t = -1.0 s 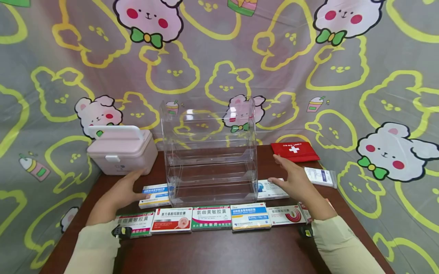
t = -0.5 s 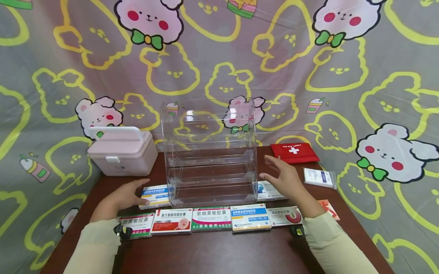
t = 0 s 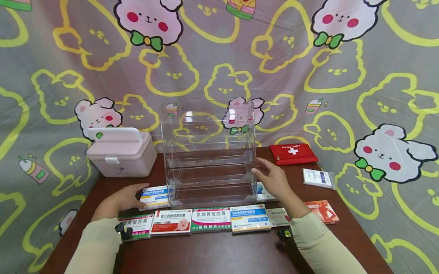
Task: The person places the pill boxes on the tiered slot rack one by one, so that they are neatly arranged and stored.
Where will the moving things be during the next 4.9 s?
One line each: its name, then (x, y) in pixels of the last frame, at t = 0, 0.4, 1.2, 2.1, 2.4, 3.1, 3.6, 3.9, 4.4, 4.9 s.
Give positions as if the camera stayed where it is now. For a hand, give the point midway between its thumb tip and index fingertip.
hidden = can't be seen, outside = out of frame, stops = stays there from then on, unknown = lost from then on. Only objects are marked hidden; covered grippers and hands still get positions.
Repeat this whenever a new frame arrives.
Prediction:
blue, white and yellow pill box: (155, 197) (155, 197) (150, 193) (131, 158) (133, 141) (182, 103) (207, 97) (215, 99) (220, 106) (225, 105)
left hand: (147, 196) (146, 197) (136, 191) (109, 161) (111, 145) (162, 106) (188, 93) (197, 94) (203, 100) (208, 101)

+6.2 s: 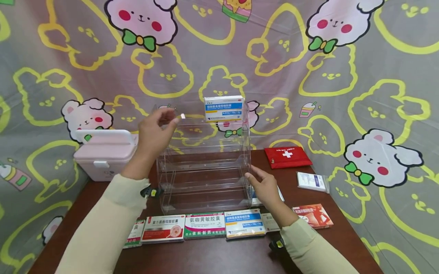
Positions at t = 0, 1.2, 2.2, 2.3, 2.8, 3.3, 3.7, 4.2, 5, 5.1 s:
white, green and magenta pill box: (135, 234) (121, 235) (120, 220) (122, 219) (124, 209) (121, 200) (115, 173) (129, 120) (166, 82) (170, 86)
left hand: (175, 115) (112, 230) (111, 223) (110, 221) (104, 211) (98, 204) (94, 183) (107, 130) (144, 90) (147, 92)

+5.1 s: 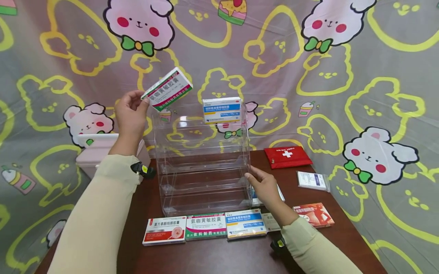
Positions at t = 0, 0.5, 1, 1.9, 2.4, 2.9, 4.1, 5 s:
white, green and magenta pill box: (167, 89) (175, 107) (177, 113) stops
white pill box with red band: (165, 231) (165, 231) (165, 231) (165, 231) (165, 231) (165, 231) (162, 232) (153, 229)
left hand: (146, 95) (155, 102) (157, 106) (152, 108) (141, 143) (142, 192) (151, 233) (138, 224)

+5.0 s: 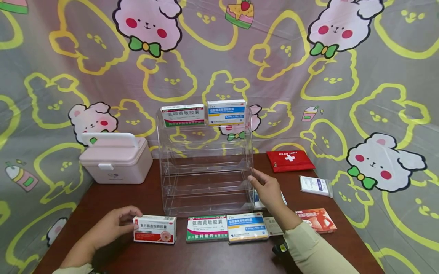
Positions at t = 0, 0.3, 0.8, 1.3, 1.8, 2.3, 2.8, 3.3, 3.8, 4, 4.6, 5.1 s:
white pill box with red band: (155, 229) (153, 226) (159, 189) (181, 143) (190, 123) (185, 130) (186, 135) stops
left hand: (140, 223) (136, 220) (137, 189) (158, 141) (171, 120) (167, 124) (169, 127) (167, 130) (161, 131) (157, 140) (161, 172) (163, 177)

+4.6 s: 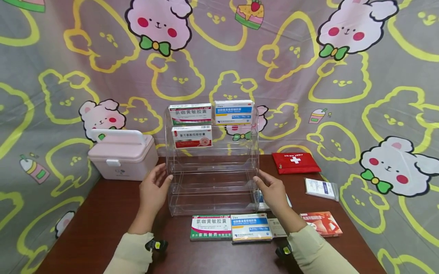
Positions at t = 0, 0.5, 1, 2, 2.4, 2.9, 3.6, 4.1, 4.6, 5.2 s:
red-orange pill box: (322, 224) (322, 224) (322, 224) (322, 224) (322, 224) (320, 224) (323, 217) (317, 203) (281, 159) (236, 125)
right hand: (255, 173) (256, 173) (255, 174) (302, 197) (319, 215) (320, 218) (325, 214) (324, 198) (292, 156) (248, 121)

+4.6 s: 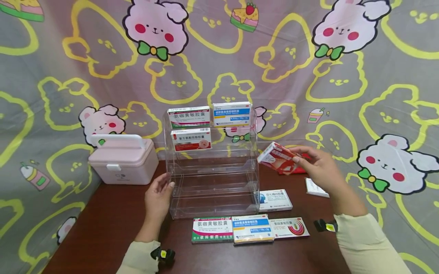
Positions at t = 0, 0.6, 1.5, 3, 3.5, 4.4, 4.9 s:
red-orange pill box: (279, 158) (234, 126) (230, 137) stops
white pill box with blue head graphic: (274, 200) (274, 200) (274, 200) (275, 199) (278, 198) (292, 196) (282, 165)
right hand: (291, 155) (246, 122) (238, 132) (279, 199) (282, 198) (306, 195) (300, 165)

